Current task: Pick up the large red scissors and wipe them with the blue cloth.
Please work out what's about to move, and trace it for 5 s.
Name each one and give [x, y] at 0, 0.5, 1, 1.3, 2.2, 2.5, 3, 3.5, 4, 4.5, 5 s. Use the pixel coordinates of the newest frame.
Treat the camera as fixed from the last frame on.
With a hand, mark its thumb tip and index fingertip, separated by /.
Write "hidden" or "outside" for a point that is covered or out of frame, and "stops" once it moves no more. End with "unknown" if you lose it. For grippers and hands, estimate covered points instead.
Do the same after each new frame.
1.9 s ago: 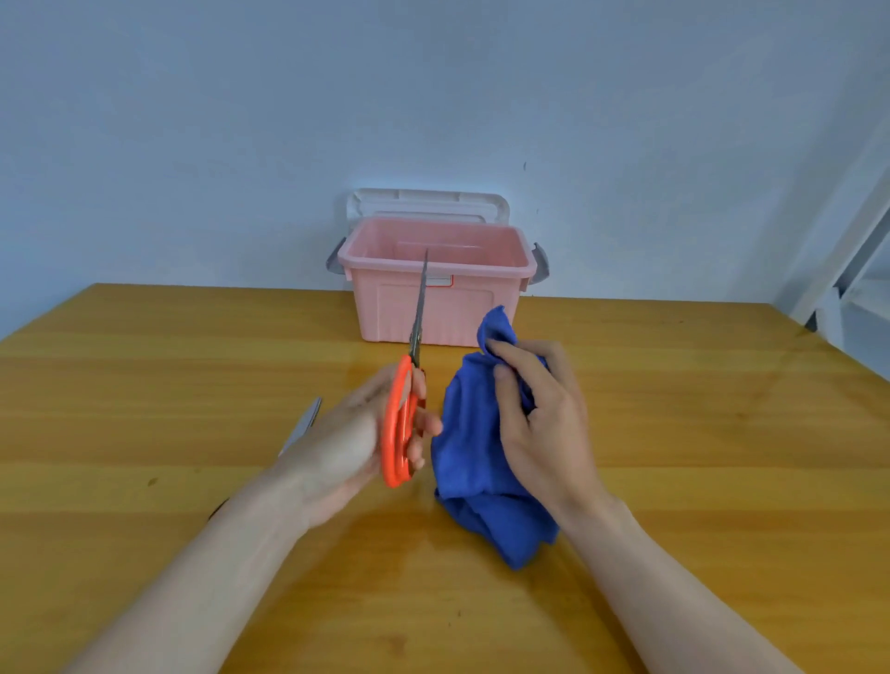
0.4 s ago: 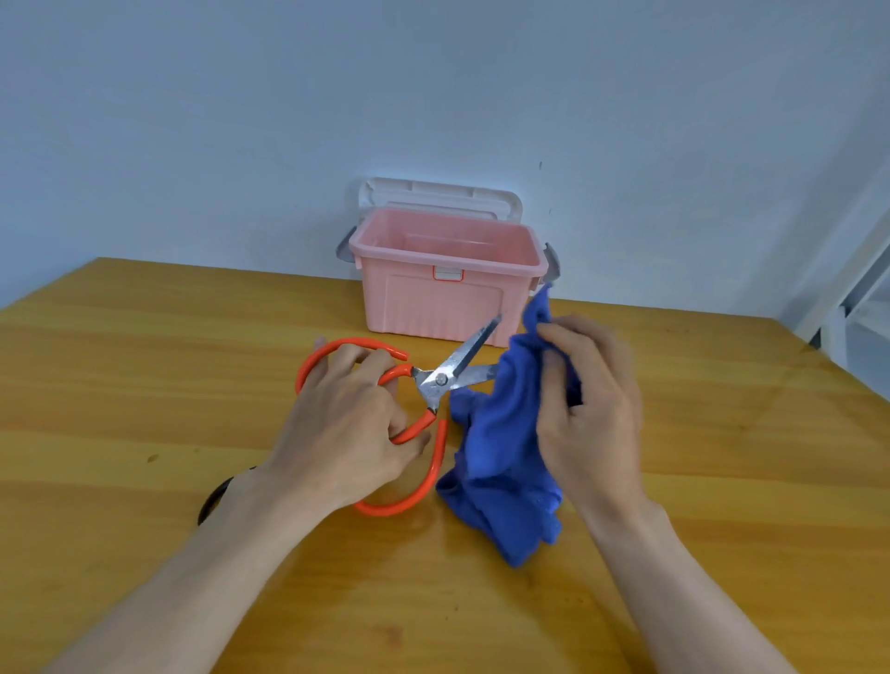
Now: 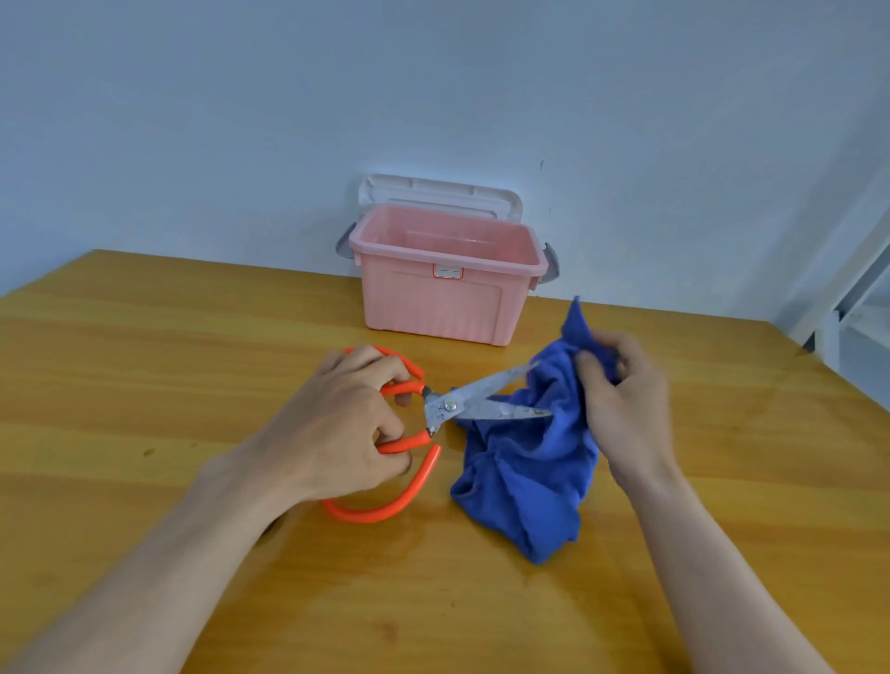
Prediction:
large red-handled scissors: [435, 409] [431, 391] [448, 373] [434, 372] [440, 336] [455, 356] [490, 353] [483, 367] [481, 370] [482, 372] [482, 362]
blue cloth: [533, 452] [516, 473] [522, 463] [536, 464] [517, 477] [518, 473] [511, 487] [507, 492] stops
left hand: [418, 454]/[371, 470] [433, 419]/[357, 432] [430, 384]/[430, 423] [419, 382]/[424, 404] [439, 375]/[422, 414] [420, 397]/[416, 412] [461, 399]/[464, 404] [448, 394]/[461, 389] [449, 395]/[463, 391] [450, 398]/[463, 400] [449, 388]/[458, 398]
right hand: [582, 355]/[570, 339] [548, 360]/[521, 366] [547, 363]/[531, 353] [605, 374]/[595, 366] [516, 372]/[506, 380] [534, 360]/[524, 370] [491, 364]/[474, 407] [485, 392]/[464, 392] [482, 391]/[459, 391] [473, 426]/[462, 414] [487, 375]/[477, 408]

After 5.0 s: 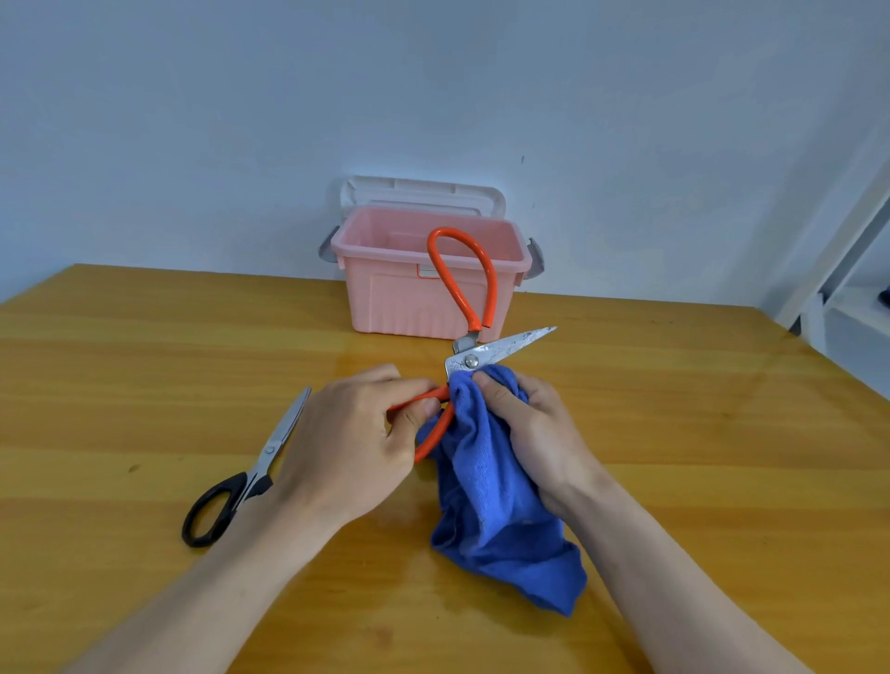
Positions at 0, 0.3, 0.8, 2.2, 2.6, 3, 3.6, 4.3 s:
large red-handled scissors: [466, 361] [467, 360] [463, 355] [449, 340] [441, 337] [433, 324] [345, 267] [452, 355]
left hand: [434, 389]/[445, 398] [439, 385]/[451, 390] [430, 383]/[444, 388] [420, 371]/[430, 363] [413, 368]/[421, 359] [403, 355]/[417, 347] [333, 314]/[340, 298] [434, 391]/[436, 381]
right hand: [472, 374]/[463, 407] [469, 387]/[461, 404] [470, 380]/[455, 397] [470, 387]/[452, 390] [465, 358]/[489, 418] [471, 388]/[448, 381] [499, 398]/[475, 386] [453, 389]/[458, 410]

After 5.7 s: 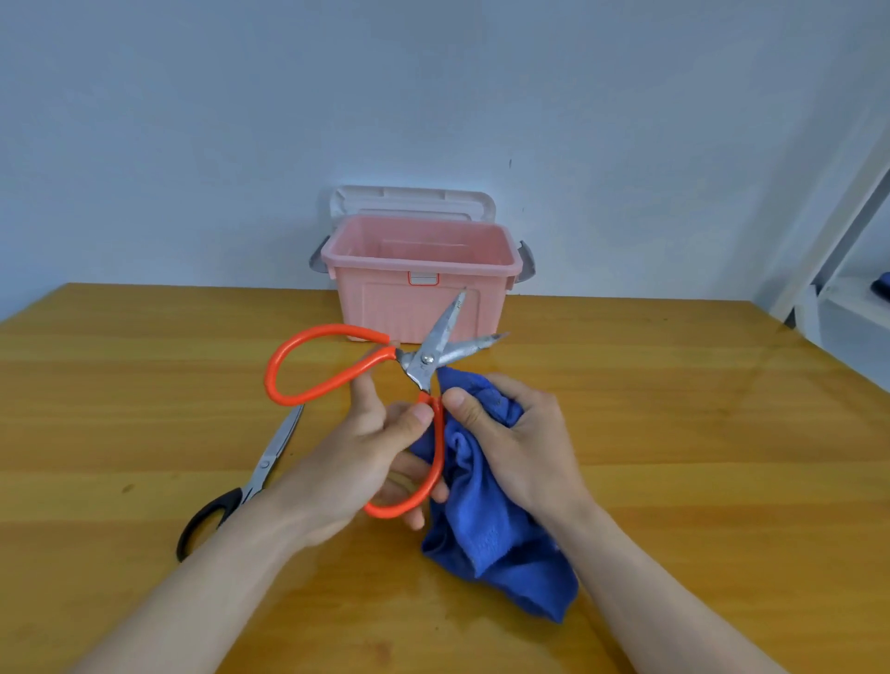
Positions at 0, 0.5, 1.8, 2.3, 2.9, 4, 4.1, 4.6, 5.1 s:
large red-handled scissors: [420, 364] [402, 377] [381, 369] [405, 373] [424, 362] [411, 348] [400, 343] [366, 330] [384, 338]
blue cloth: [485, 509] [482, 508] [479, 514] [480, 525] [485, 519] [479, 523] [477, 525] stops
left hand: [434, 407]/[393, 339] [413, 400]/[391, 344] [401, 387]/[386, 349] [409, 380]/[395, 324] [432, 399]/[401, 322] [413, 393]/[395, 333] [400, 383]/[384, 325] [369, 367]/[354, 313] [384, 376]/[369, 323]
right hand: [446, 392]/[448, 407] [448, 396]/[455, 413] [453, 421]/[454, 411] [436, 422]/[436, 412] [451, 406]/[461, 421] [438, 410]/[423, 359] [436, 417]/[419, 368] [432, 422]/[411, 380] [429, 421]/[405, 363]

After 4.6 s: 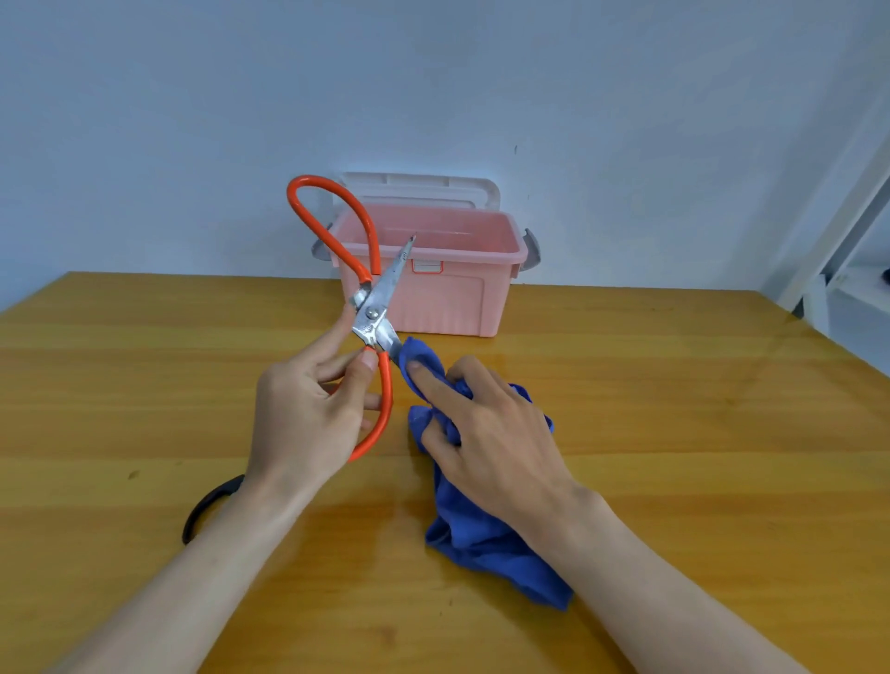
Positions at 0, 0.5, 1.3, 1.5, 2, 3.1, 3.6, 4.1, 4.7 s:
large red-handled scissors: [370, 317] [387, 325] [381, 327] [361, 314] [384, 331] [346, 305] [337, 295] [340, 297] [369, 312]
left hand: [372, 354]/[357, 300] [388, 364]/[372, 309] [380, 358]/[366, 304] [362, 346]/[346, 295] [383, 362]/[375, 306] [347, 334]/[331, 283] [342, 328]/[325, 282] [347, 330]/[330, 281] [372, 339]/[359, 289]
right hand: [436, 409]/[415, 367] [433, 408]/[409, 350] [433, 424]/[408, 348] [431, 423]/[405, 366] [436, 427]/[406, 350] [430, 449]/[404, 362] [428, 444]/[403, 349] [429, 438]/[402, 350] [420, 420]/[398, 328]

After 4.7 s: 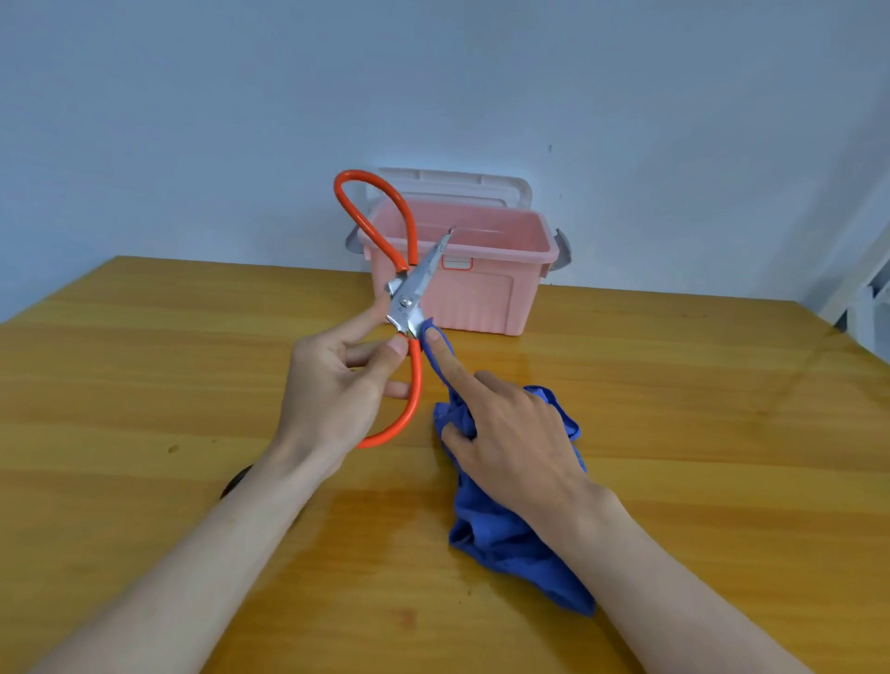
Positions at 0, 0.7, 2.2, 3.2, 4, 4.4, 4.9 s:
large red-handled scissors: [403, 304] [389, 293] [435, 339] [422, 351] [447, 357] [453, 384] [445, 395]
blue cloth: [496, 517] [502, 518] [507, 506] [536, 472] [506, 481] [510, 479] [509, 492]
left hand: [405, 331]/[395, 281] [393, 319]/[378, 269] [268, 266]/[401, 289] [429, 376]/[425, 316] [442, 411]/[469, 351] [443, 409]/[459, 342] [442, 414]/[447, 342]
right hand: [447, 413]/[430, 322] [459, 421]/[438, 333] [474, 390]/[449, 379] [575, 327]/[556, 320] [449, 388]/[479, 361] [491, 385]/[496, 388] [506, 384]/[483, 305]

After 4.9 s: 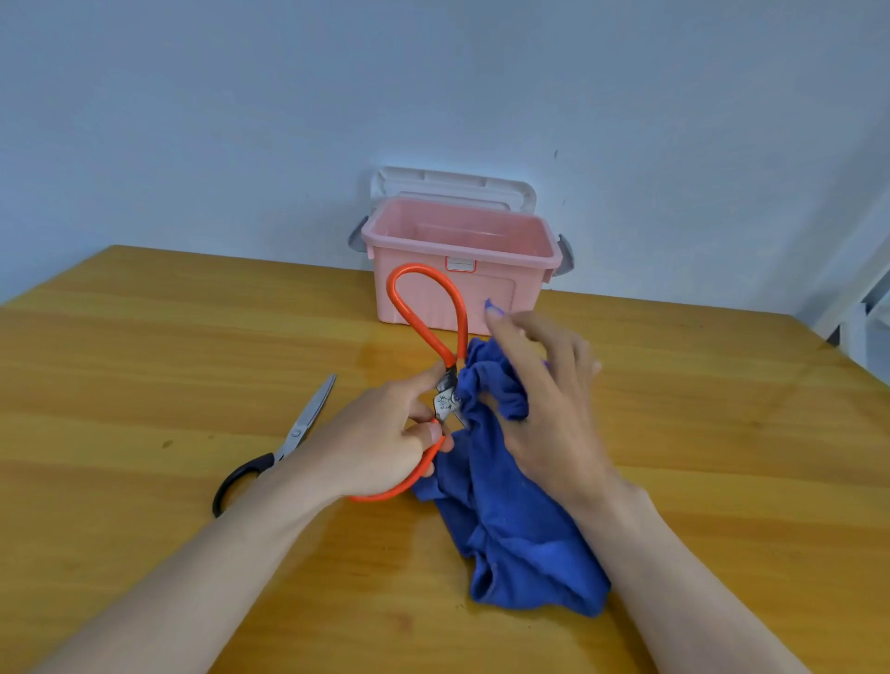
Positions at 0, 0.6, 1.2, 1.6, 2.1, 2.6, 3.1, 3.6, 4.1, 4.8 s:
large red-handled scissors: [446, 397] [457, 413] [459, 416] [460, 416] [463, 419] [448, 426] [446, 422] [448, 421] [441, 425] [436, 425]
blue cloth: [509, 497] [527, 520] [527, 523] [529, 525] [523, 522] [516, 544] [512, 542] [513, 538] [511, 547] [519, 549]
left hand: [443, 417]/[450, 344] [447, 431]/[464, 362] [445, 435]/[464, 368] [444, 435]/[465, 370] [448, 439]/[469, 375] [433, 441]/[455, 384] [432, 437]/[455, 378] [432, 438]/[455, 378] [423, 441]/[447, 380] [418, 443]/[440, 382]
right hand: [507, 388]/[489, 309] [470, 414]/[479, 397] [482, 395]/[486, 410] [485, 405]/[482, 410] [491, 377]/[526, 410] [473, 424]/[483, 428] [473, 412]/[488, 431] [478, 390]/[528, 424] [490, 413]/[491, 430] [488, 424]/[481, 425]

